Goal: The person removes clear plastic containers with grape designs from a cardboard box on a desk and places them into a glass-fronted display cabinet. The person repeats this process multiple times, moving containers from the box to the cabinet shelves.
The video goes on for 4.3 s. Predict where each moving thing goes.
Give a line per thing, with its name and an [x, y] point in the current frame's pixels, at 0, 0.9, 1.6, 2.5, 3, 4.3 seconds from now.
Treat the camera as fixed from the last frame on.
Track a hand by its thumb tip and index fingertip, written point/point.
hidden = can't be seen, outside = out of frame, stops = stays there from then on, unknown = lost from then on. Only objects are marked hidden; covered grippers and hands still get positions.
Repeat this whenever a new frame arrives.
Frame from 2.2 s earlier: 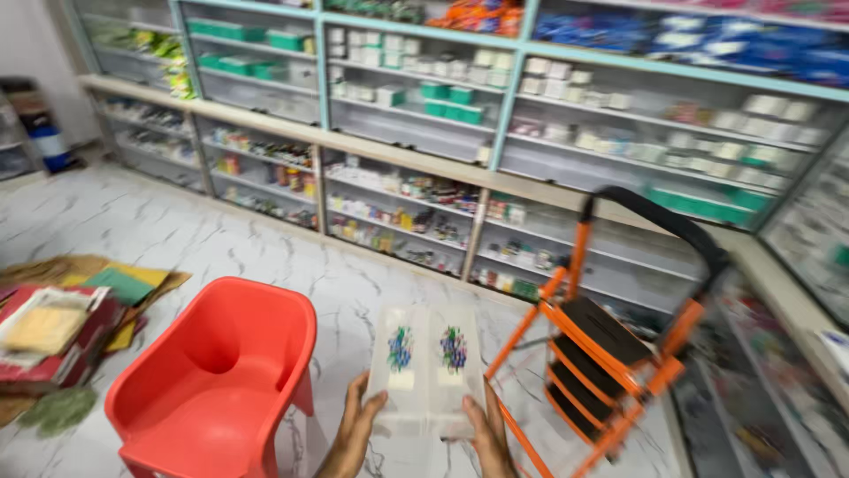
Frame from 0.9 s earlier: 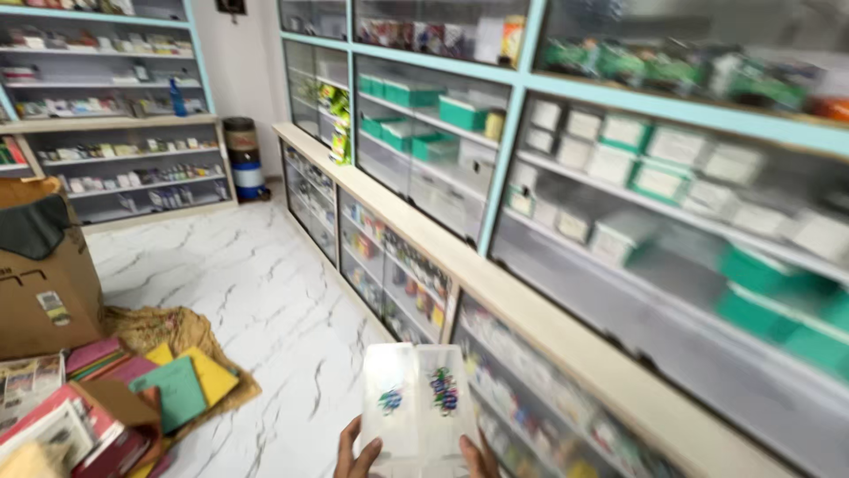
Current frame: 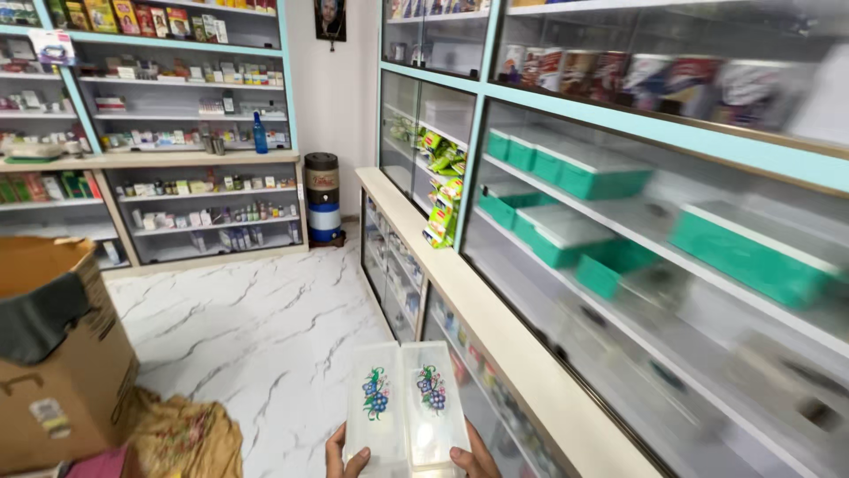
clear plastic container with grape design: [375, 405] [358, 207] [399, 180] [403, 187] [401, 186] [441, 110]
clear plastic container with grape design: [432, 402] [386, 210] [421, 188] [434, 102] [441, 110] [429, 101]
left hand: [368, 442]/[350, 417] [347, 216]/[344, 213] [387, 188]/[391, 181] [387, 192]/[401, 195] [386, 191]/[399, 192] [412, 126]/[424, 127]
right hand: [455, 444]/[452, 410] [390, 219]/[397, 214] [416, 196]/[429, 188] [433, 100]/[447, 107] [442, 90]/[462, 98] [437, 122]/[454, 114]

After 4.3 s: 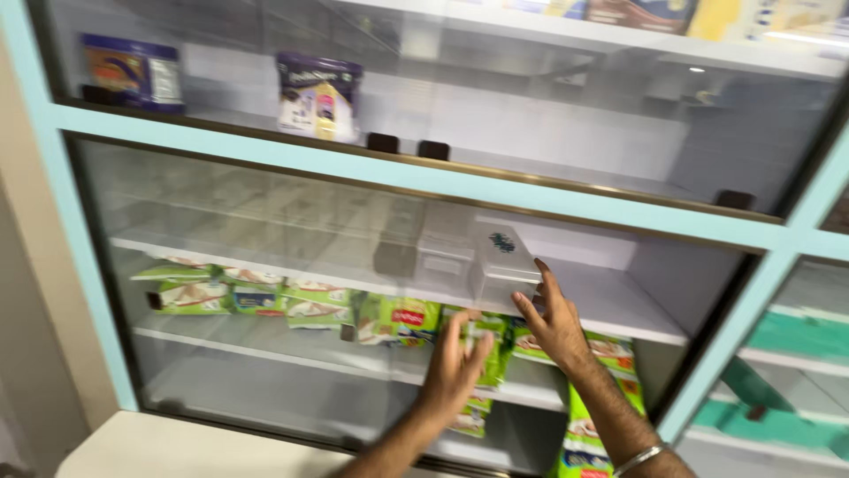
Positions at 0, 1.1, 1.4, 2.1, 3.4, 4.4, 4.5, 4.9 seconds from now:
clear plastic container with grape design: [504, 263] [491, 249] [491, 249] hidden hidden hidden hidden hidden
left hand: [487, 342]/[478, 321] outside outside outside unknown
right hand: [517, 299]/[541, 266] outside outside outside unknown

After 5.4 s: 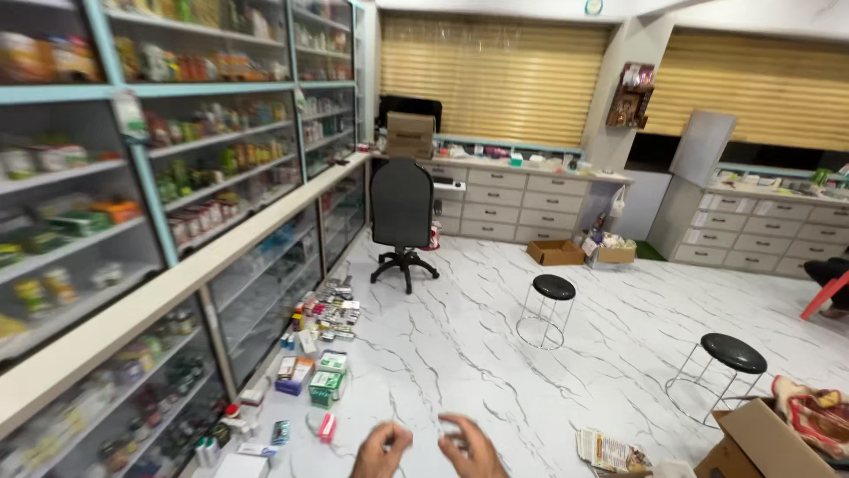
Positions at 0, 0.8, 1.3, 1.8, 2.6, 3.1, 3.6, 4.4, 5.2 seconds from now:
left hand: [409, 434]/[406, 437] [464, 252]/[462, 251] [475, 211]/[474, 211] [477, 179]/[477, 179] [441, 146]/[441, 146] [424, 117]/[423, 115] [414, 112]/[411, 113] [413, 133]/[415, 136] [416, 126]/[414, 127]
right hand: [441, 441]/[442, 418] [485, 248]/[486, 244] [492, 201]/[492, 199] [489, 174]/[489, 174] [452, 143]/[450, 142] [433, 116]/[432, 113] [421, 115]/[421, 117] [414, 126]/[416, 125] [418, 131]/[417, 130]

